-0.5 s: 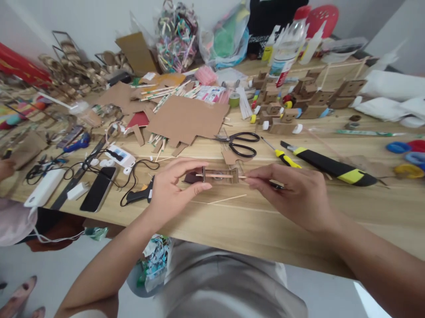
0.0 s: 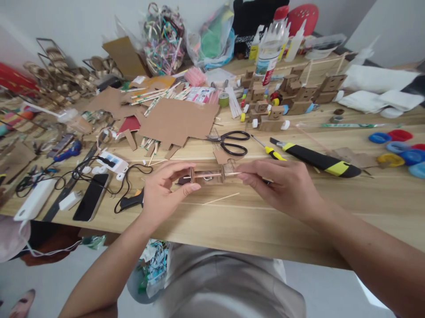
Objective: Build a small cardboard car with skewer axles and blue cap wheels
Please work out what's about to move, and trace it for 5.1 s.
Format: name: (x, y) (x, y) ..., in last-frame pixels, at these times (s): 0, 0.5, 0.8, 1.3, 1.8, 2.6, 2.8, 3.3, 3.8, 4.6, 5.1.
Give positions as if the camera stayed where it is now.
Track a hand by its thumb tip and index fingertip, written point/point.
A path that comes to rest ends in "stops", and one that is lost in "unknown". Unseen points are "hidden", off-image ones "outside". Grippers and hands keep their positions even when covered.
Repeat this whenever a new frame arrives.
wooden skewer axle: (212, 175) (214, 175) (213, 177) (214, 179) (212, 182) (211, 183) (211, 184) (213, 184) (217, 190) (199, 184) (205, 182)
small U-shaped cardboard chassis: (208, 175) (212, 175) (211, 177) (211, 180) (214, 183) (208, 182) (212, 184) (213, 185) (216, 190) (205, 186) (211, 184)
left hand: (204, 183)/(195, 168) (208, 184)/(200, 168) (209, 188)/(202, 170) (208, 189)/(203, 171) (210, 193)/(204, 173) (205, 194)/(197, 174) (208, 197)/(199, 176) (204, 196)/(197, 174) (206, 200)/(196, 178) (188, 187)/(187, 174) (197, 186)/(192, 173)
right hand: (240, 172)/(235, 181) (244, 172)/(237, 182) (243, 173)/(234, 183) (239, 176)/(241, 193) (230, 178)/(242, 198) (241, 181)/(233, 190) (239, 184)/(232, 192) (230, 182)/(239, 199) (229, 192)/(238, 209) (223, 197)/(231, 214) (231, 187)/(231, 201)

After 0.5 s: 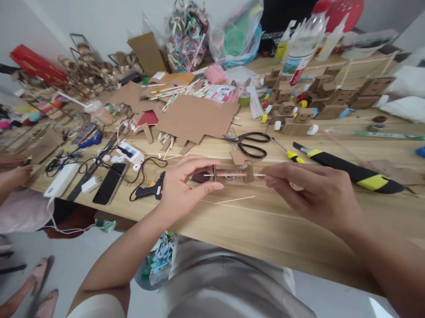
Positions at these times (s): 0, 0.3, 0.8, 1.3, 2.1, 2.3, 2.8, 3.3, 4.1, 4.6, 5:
wooden skewer axle: (234, 175) (233, 177) (233, 178) (232, 181) (230, 182) (229, 183) (234, 183) (238, 190) (218, 182) (224, 180) (225, 182)
small U-shaped cardboard chassis: (233, 174) (233, 176) (232, 179) (234, 182) (229, 181) (233, 183) (234, 184) (236, 189) (225, 185) stops
left hand: (229, 183)/(221, 166) (230, 186)/(222, 168) (229, 188)/(224, 169) (230, 192)/(225, 171) (225, 193)/(216, 172) (228, 196)/(218, 173) (227, 194)/(219, 172) (229, 198)/(219, 175) (209, 183)/(205, 171) (217, 183)/(211, 170) (213, 185)/(208, 170)
right hand: (268, 174)/(258, 184) (267, 175)/(256, 185) (262, 178)/(261, 196) (255, 179)/(263, 202) (264, 183)/(253, 192) (261, 186)/(251, 194) (251, 184)/(259, 202) (250, 193)/(256, 212) (245, 197)/(248, 216) (251, 189)/(249, 203) (250, 187)/(254, 209)

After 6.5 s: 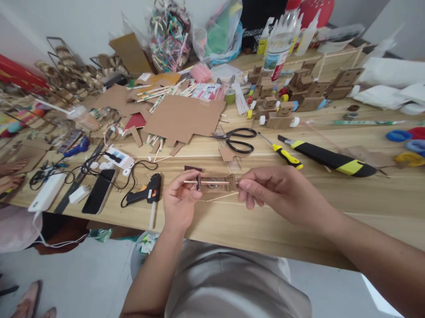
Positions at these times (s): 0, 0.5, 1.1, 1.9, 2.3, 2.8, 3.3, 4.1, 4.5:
left hand: (202, 190)/(192, 174) (204, 191)/(193, 175) (206, 186)/(199, 172) (198, 184)/(194, 170) (201, 185)/(196, 171) (208, 190)/(201, 173) (208, 190)/(202, 173) (200, 180)/(196, 182) (199, 179)/(197, 184)
right hand: (236, 181)/(241, 201) (233, 181)/(242, 204) (233, 178)/(245, 199) (235, 174)/(243, 193) (234, 175)/(238, 193) (231, 177)/(240, 195) (229, 180)/(240, 196) (227, 178)/(237, 190) (224, 176)/(235, 189)

